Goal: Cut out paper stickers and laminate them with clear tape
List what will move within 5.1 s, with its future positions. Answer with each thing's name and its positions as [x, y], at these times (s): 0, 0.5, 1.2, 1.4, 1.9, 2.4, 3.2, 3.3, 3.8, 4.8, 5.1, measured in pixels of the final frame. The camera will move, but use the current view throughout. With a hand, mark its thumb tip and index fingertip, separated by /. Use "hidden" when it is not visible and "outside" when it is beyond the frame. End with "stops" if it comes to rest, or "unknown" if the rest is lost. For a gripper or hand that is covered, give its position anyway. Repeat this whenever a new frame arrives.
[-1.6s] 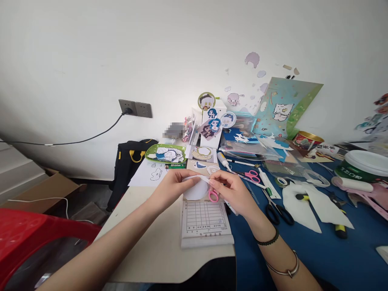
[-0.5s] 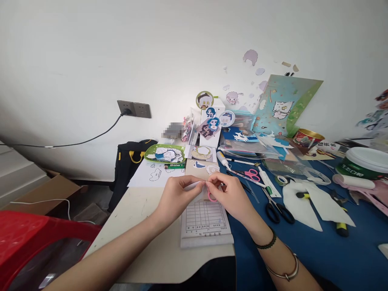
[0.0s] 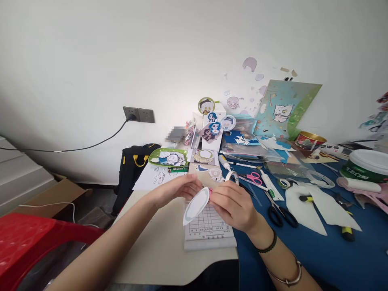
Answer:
round white paper sticker: [197, 205] [196, 203] [187, 184] [183, 178] [179, 174] [192, 198] [195, 197] [195, 196] [197, 195] [157, 173] [164, 176]
thin white tape roll: [231, 178] [232, 180] [198, 199] [199, 183] [190, 167] [198, 178] [204, 181] [204, 180] [206, 177] [196, 181] [201, 179]
small pink scissors: [212, 197] [212, 197] [212, 197] [212, 197] [214, 192] [233, 200] [232, 205] [232, 205] [234, 198] [212, 197] [208, 197]
left hand: [195, 173]/[202, 187] [202, 203]/[205, 204] [196, 183]/[200, 182] [195, 179]/[198, 177] [195, 183]/[202, 181] [199, 198]/[210, 196] [206, 201]/[210, 205] [208, 201]/[210, 206] [205, 199]/[208, 200] [165, 169]/[162, 175] [171, 170]/[177, 171]
right hand: [212, 200]/[208, 202] [211, 199]/[207, 199] [212, 188]/[209, 165] [219, 184]/[213, 180] [222, 197]/[219, 197] [229, 214]/[223, 211] [230, 215]/[227, 218] [230, 216]/[225, 217] [230, 214]/[224, 208] unknown

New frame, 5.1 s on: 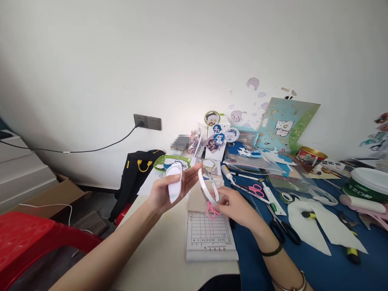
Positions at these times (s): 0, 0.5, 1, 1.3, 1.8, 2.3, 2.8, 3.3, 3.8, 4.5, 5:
round white paper sticker: [175, 182] [201, 193] [215, 178] [214, 178] [217, 177] [210, 186] [227, 167] [223, 170] [217, 170] [222, 180] [220, 185]
thin white tape roll: [209, 187] [203, 167] [192, 162] [191, 161] [189, 161] [189, 161] [177, 154] [177, 155] [170, 152] [174, 155] [176, 154]
left hand: [181, 177]/[187, 177] [208, 197]/[216, 194] [204, 187]/[207, 187] [202, 184]/[203, 187] [197, 181]/[200, 186] [197, 180]/[198, 190] [186, 173]/[189, 179] [188, 175]/[191, 177] [184, 175]/[187, 174] stops
right hand: [215, 202]/[211, 196] [210, 199]/[209, 197] [224, 182]/[225, 183] [222, 182]/[221, 183] [230, 186]/[230, 187] [227, 194]/[220, 194] [232, 173]/[233, 174] [227, 176]/[228, 178] [221, 171]/[223, 173] [227, 176]/[225, 175] [225, 183]/[226, 183]

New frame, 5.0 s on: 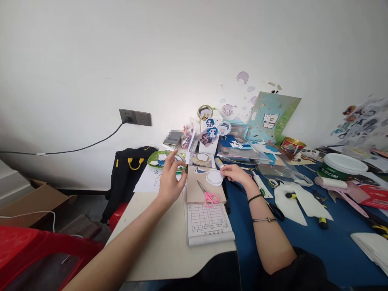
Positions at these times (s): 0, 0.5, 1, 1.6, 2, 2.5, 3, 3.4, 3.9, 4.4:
thin white tape roll: [172, 150] [173, 149] [201, 160] [239, 151] [238, 151] [236, 152] [222, 155] [218, 156] [225, 158] [225, 174]
blue and white paper cutout: [200, 171] [200, 171] [200, 171] [200, 171] [202, 169] [198, 163] [206, 145] [211, 151] [212, 144] [218, 146]
left hand: [183, 170]/[186, 168] [185, 172]/[189, 169] [197, 190]/[207, 186] [198, 172]/[201, 169] [200, 170]/[202, 171] [197, 166]/[200, 165] [208, 141]/[205, 144] [216, 144]/[212, 149] [213, 138]/[211, 143] [218, 146]/[214, 144]
right hand: [220, 174]/[220, 174] [220, 165]/[222, 168] [203, 165]/[196, 166] [240, 147]/[232, 149] [239, 147]/[232, 150] [236, 148]/[228, 151] [231, 150]/[225, 156] [231, 150]/[225, 156] [232, 152]/[232, 152] [226, 157]/[224, 159]

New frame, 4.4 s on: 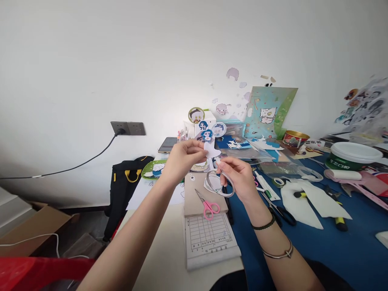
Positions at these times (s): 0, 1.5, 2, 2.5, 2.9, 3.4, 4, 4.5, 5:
thin white tape roll: [221, 183] [223, 184] [224, 185] [224, 185] [225, 185] [225, 181] [219, 179] [207, 172] [194, 166]
blue and white paper cutout: [211, 151] [213, 157] [214, 157] [214, 157] [216, 158] [216, 159] [217, 174] [201, 158] [189, 152]
left hand: [210, 152]/[206, 150] [215, 153]/[212, 159] [216, 154]/[213, 159] [217, 154]/[214, 160] [219, 162]/[215, 159] [213, 159]/[213, 157] [223, 173]/[220, 175] [204, 154]/[201, 158] [187, 153]/[186, 157]
right hand: [220, 163]/[218, 165] [216, 165]/[215, 168] [215, 165]/[214, 169] [216, 165]/[215, 170] [216, 164]/[217, 171] [219, 165]/[217, 168] [224, 172]/[216, 167] [220, 166]/[214, 163] [217, 210]/[215, 213]

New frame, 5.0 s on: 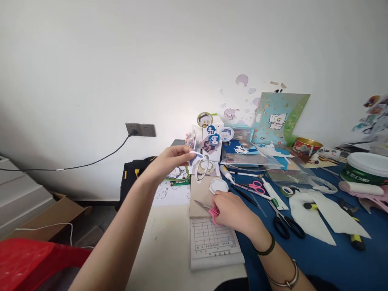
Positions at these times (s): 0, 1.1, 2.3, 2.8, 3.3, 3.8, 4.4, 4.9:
thin white tape roll: [202, 168] [199, 201] [196, 201] [199, 205] [202, 194] [199, 185] [192, 178] [207, 203]
small pink scissors: [211, 212] [227, 199] [219, 200] [219, 201] [222, 203] [228, 185] [209, 204] [207, 212]
blue and white paper cutout: [198, 154] [202, 187] [202, 186] [200, 191] [200, 193] [198, 189] [195, 181] [198, 203]
left hand: [196, 155]/[195, 159] [201, 189]/[202, 184] [201, 187]/[201, 182] [200, 192]/[202, 186] [199, 196]/[205, 180] [196, 191]/[200, 172] [192, 184]/[193, 163] [195, 205]/[206, 180]
right hand: [222, 213]/[220, 216] [222, 211]/[222, 211] [211, 206]/[207, 208] [210, 210]/[207, 211] [213, 216]/[207, 210] [217, 191]/[216, 184] [210, 216]/[210, 203] [217, 181]/[211, 172]

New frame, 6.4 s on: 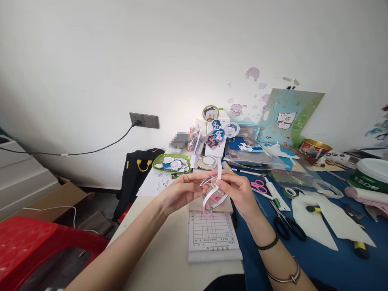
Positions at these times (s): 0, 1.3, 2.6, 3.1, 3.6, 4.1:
thin white tape roll: [215, 196] [219, 212] [220, 212] [218, 212] stops
left hand: [203, 190]/[212, 176] [205, 178]/[208, 178] [202, 180]/[208, 176] [203, 180]/[208, 175] [206, 179]/[206, 181] [206, 177]/[206, 182]
right hand: [216, 181]/[210, 182] [208, 180]/[207, 192] [208, 183]/[207, 194] stops

